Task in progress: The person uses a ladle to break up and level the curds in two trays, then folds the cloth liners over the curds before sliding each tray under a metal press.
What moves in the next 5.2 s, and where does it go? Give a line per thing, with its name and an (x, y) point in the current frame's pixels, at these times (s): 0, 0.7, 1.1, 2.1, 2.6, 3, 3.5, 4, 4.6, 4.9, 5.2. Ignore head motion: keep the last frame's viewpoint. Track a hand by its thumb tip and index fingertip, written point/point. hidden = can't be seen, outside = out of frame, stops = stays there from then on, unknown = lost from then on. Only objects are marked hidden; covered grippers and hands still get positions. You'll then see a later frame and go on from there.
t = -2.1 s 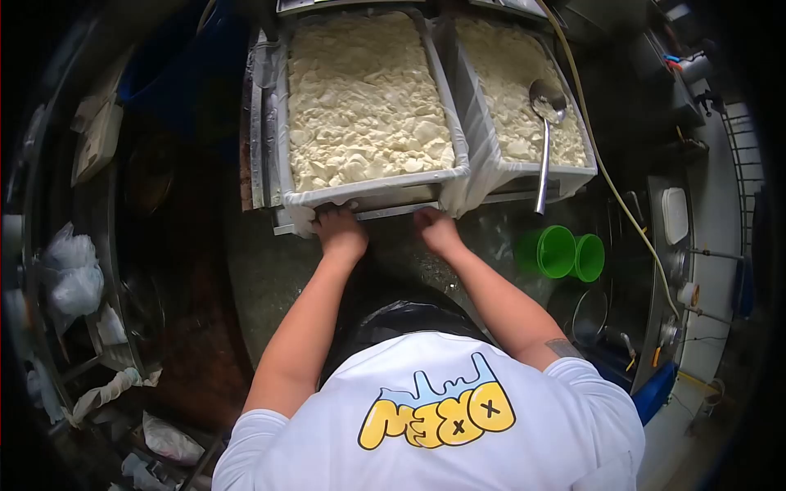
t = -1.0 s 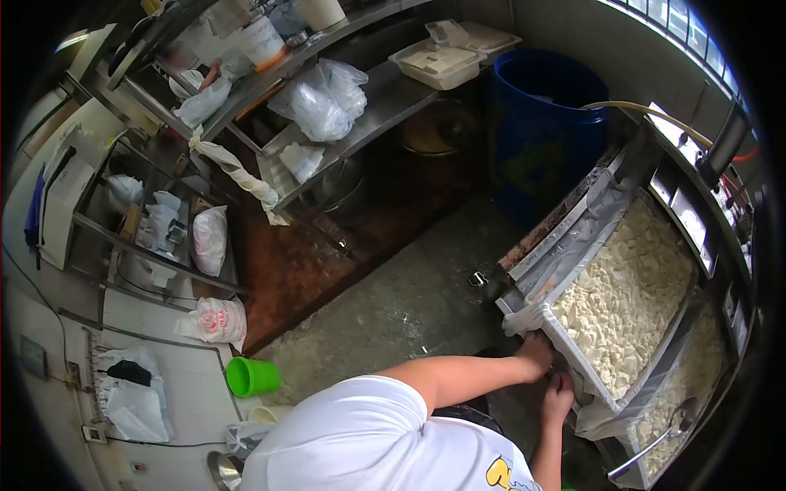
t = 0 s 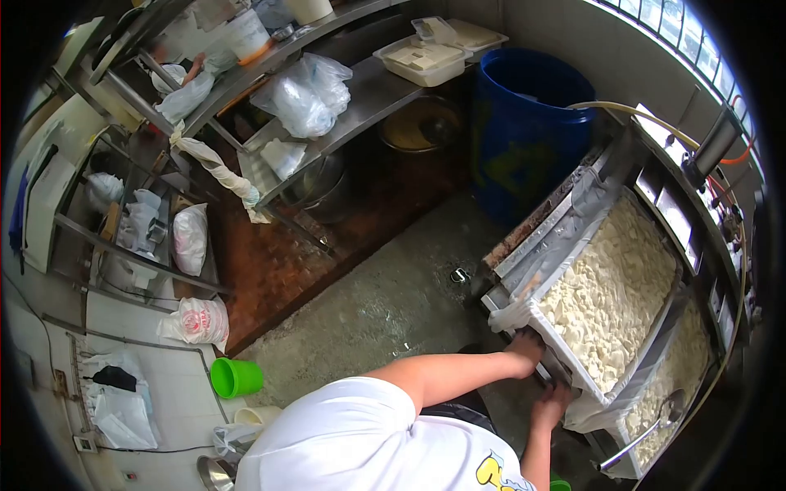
metal tray of curds: (608, 295) (614, 312) (608, 308) (628, 313) (625, 306) (621, 306) (621, 303) (617, 306) stops
white cloth liner: (562, 347) (562, 347) (562, 347) (557, 356) (570, 357) (563, 362) (567, 356) (560, 364) stops
left hand: (533, 356)/(541, 342) (539, 360)/(544, 345) (560, 385)/(566, 375) (518, 312)/(516, 295) (554, 296)/(544, 282) (563, 273)/(548, 279) stops
right hand: (550, 385)/(560, 376) (570, 423)/(578, 419) (576, 413)/(573, 404) (600, 416)/(603, 407) (634, 369)/(636, 367) (639, 366)/(636, 364) (639, 367)/(635, 366) (635, 370)/(629, 371) stops

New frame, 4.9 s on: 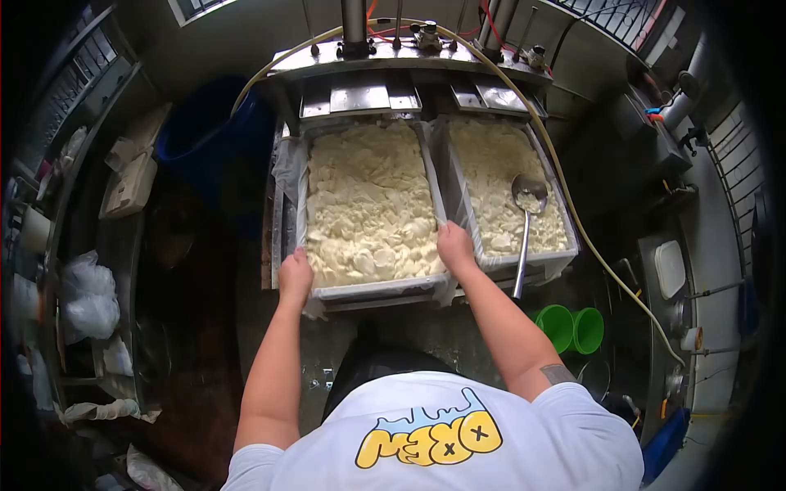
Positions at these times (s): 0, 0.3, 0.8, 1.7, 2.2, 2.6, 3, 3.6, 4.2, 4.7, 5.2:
white cloth liner: (375, 291) (375, 291) (376, 282) (351, 268) (382, 281) (377, 286) (453, 187) (415, 215) (390, 201) (340, 203) (309, 212)
left hand: (300, 242)/(302, 257) (298, 239)/(300, 254) (298, 241)/(299, 254) (296, 241)/(291, 246) (296, 241)/(296, 254) (296, 237)/(293, 256) (436, 247)/(430, 252) (396, 272)/(387, 267) (379, 261)/(370, 261) (339, 278)/(334, 283) (298, 291)/(302, 292)
right hand: (441, 218)/(441, 224) (442, 221)/(443, 228) (414, 136)/(419, 126) (343, 132)/(343, 129) (445, 187)/(424, 212) (445, 201)/(440, 218) (458, 209)/(461, 198) (436, 168)/(423, 180) (370, 119)/(372, 108) (281, 143)/(282, 132) (254, 147)/(258, 144)

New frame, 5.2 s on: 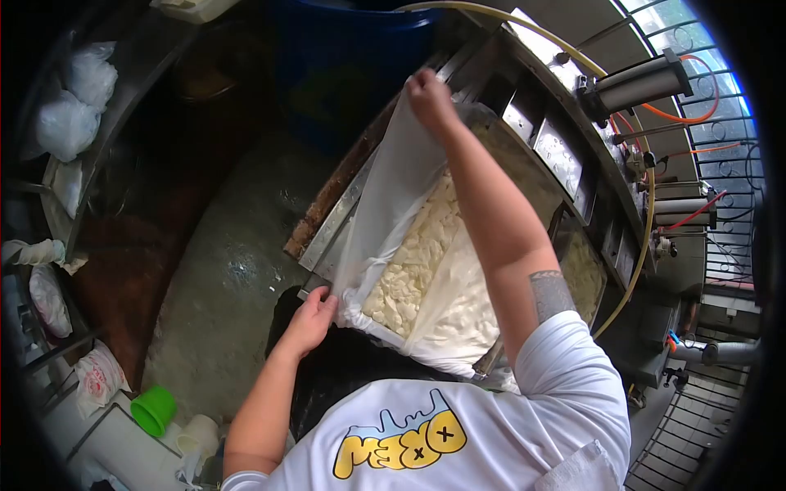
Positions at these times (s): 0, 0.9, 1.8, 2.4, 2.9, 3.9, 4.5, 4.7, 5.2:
white cloth liner: (411, 221) (471, 279) (478, 293) (479, 288) (485, 286) (471, 266) (496, 302) (490, 279) (490, 279)
left hand: (332, 295)/(331, 289) (442, 383)/(429, 382) (394, 395)/(383, 390) (359, 368)/(352, 364) (362, 366)/(355, 362) (395, 373)/(382, 361) (433, 318)/(438, 325) (473, 229)/(464, 231) (407, 253)/(385, 254)
right hand: (408, 78)/(413, 77) (510, 353)/(505, 350) (380, 375)/(380, 364) (396, 372)/(394, 361) (410, 368)/(406, 360) (442, 377)/(441, 364) (510, 386)/(497, 378) (552, 338)/(541, 325) (510, 338)/(512, 331)

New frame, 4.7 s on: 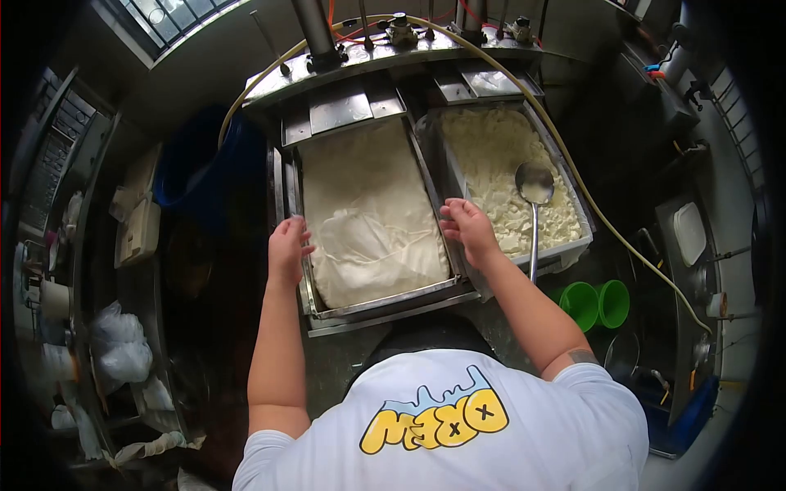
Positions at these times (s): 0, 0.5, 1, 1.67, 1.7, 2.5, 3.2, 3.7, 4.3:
metal tray of curds: (368, 215) (372, 222) (376, 237) (376, 237) (376, 237) (376, 237) (375, 238) (375, 234) (377, 231)
left hand: (296, 214)/(305, 218) (312, 257)/(310, 269) (296, 159)/(287, 161) (291, 210)/(294, 208) (289, 212)/(292, 209) (352, 194)/(328, 175) (320, 199)/(300, 196) (321, 199)/(301, 195) (297, 209)/(308, 220)
right hand: (453, 200)/(445, 201) (443, 233)/(449, 227) (389, 130)/(403, 117) (413, 171)/(413, 164) (415, 172)/(415, 163) (405, 135)/(411, 128) (377, 121)/(371, 115) (382, 117)/(377, 111) (433, 196)/(438, 193)

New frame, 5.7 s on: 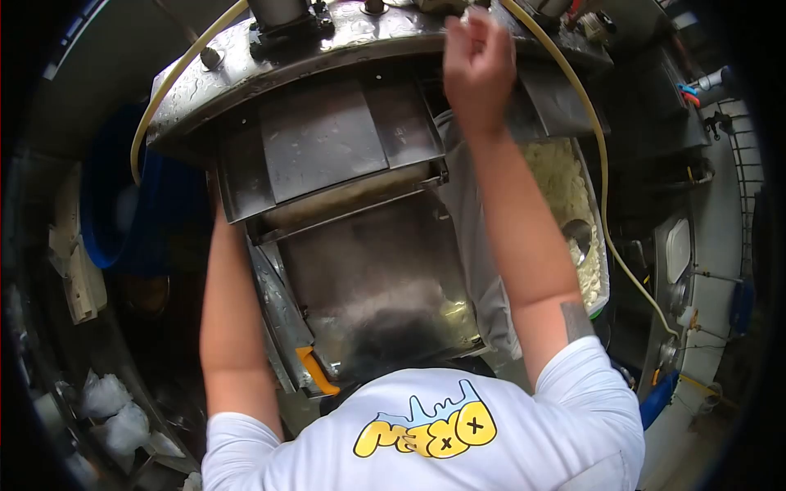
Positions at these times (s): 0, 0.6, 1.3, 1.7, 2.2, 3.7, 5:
metal tray of curds: (344, 196) (336, 145) stops
left hand: (242, 147)/(239, 137) (344, 198)/(300, 158) (378, 176)/(333, 142) (376, 180)/(337, 137) (380, 198)/(334, 145) (389, 261)/(358, 228) (545, 365)/(536, 358)
right hand: (457, 10)/(460, 8) outside outside outside outside (446, 315)/(444, 310) (579, 362)/(580, 358)

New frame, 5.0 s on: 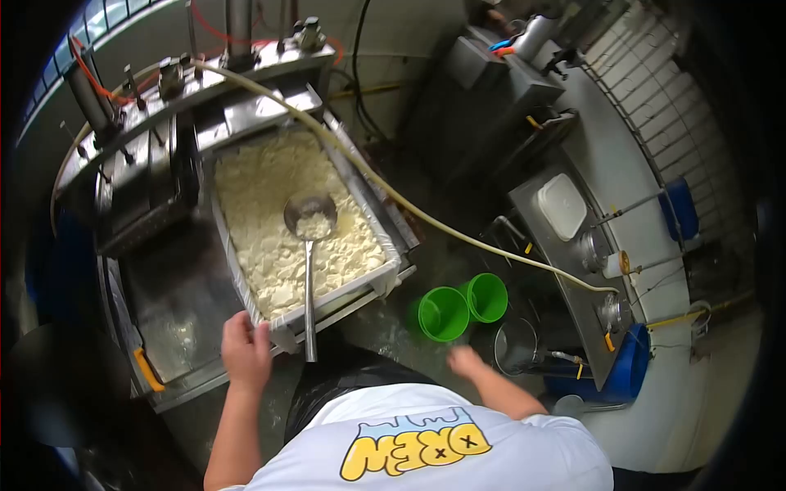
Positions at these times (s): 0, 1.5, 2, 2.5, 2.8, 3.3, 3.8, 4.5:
steel ladle: (309, 258) (277, 222) (295, 267) (300, 222) (222, 204) (288, 198) (299, 231) (169, 297)
left hand: (265, 322)/(249, 313) (302, 284)/(296, 291) (295, 337)/(283, 339) (287, 271)/(284, 282) (235, 246)/(239, 262) (289, 228)/(289, 244) (284, 287)/(277, 297) (205, 318)/(186, 316)
right hand: (449, 357)/(452, 353) (387, 231)/(378, 230) (390, 236)/(383, 235) (388, 240)/(383, 236) (387, 239)/(381, 236) (391, 239)/(386, 236) (384, 233)/(374, 236) (370, 208)/(363, 211)

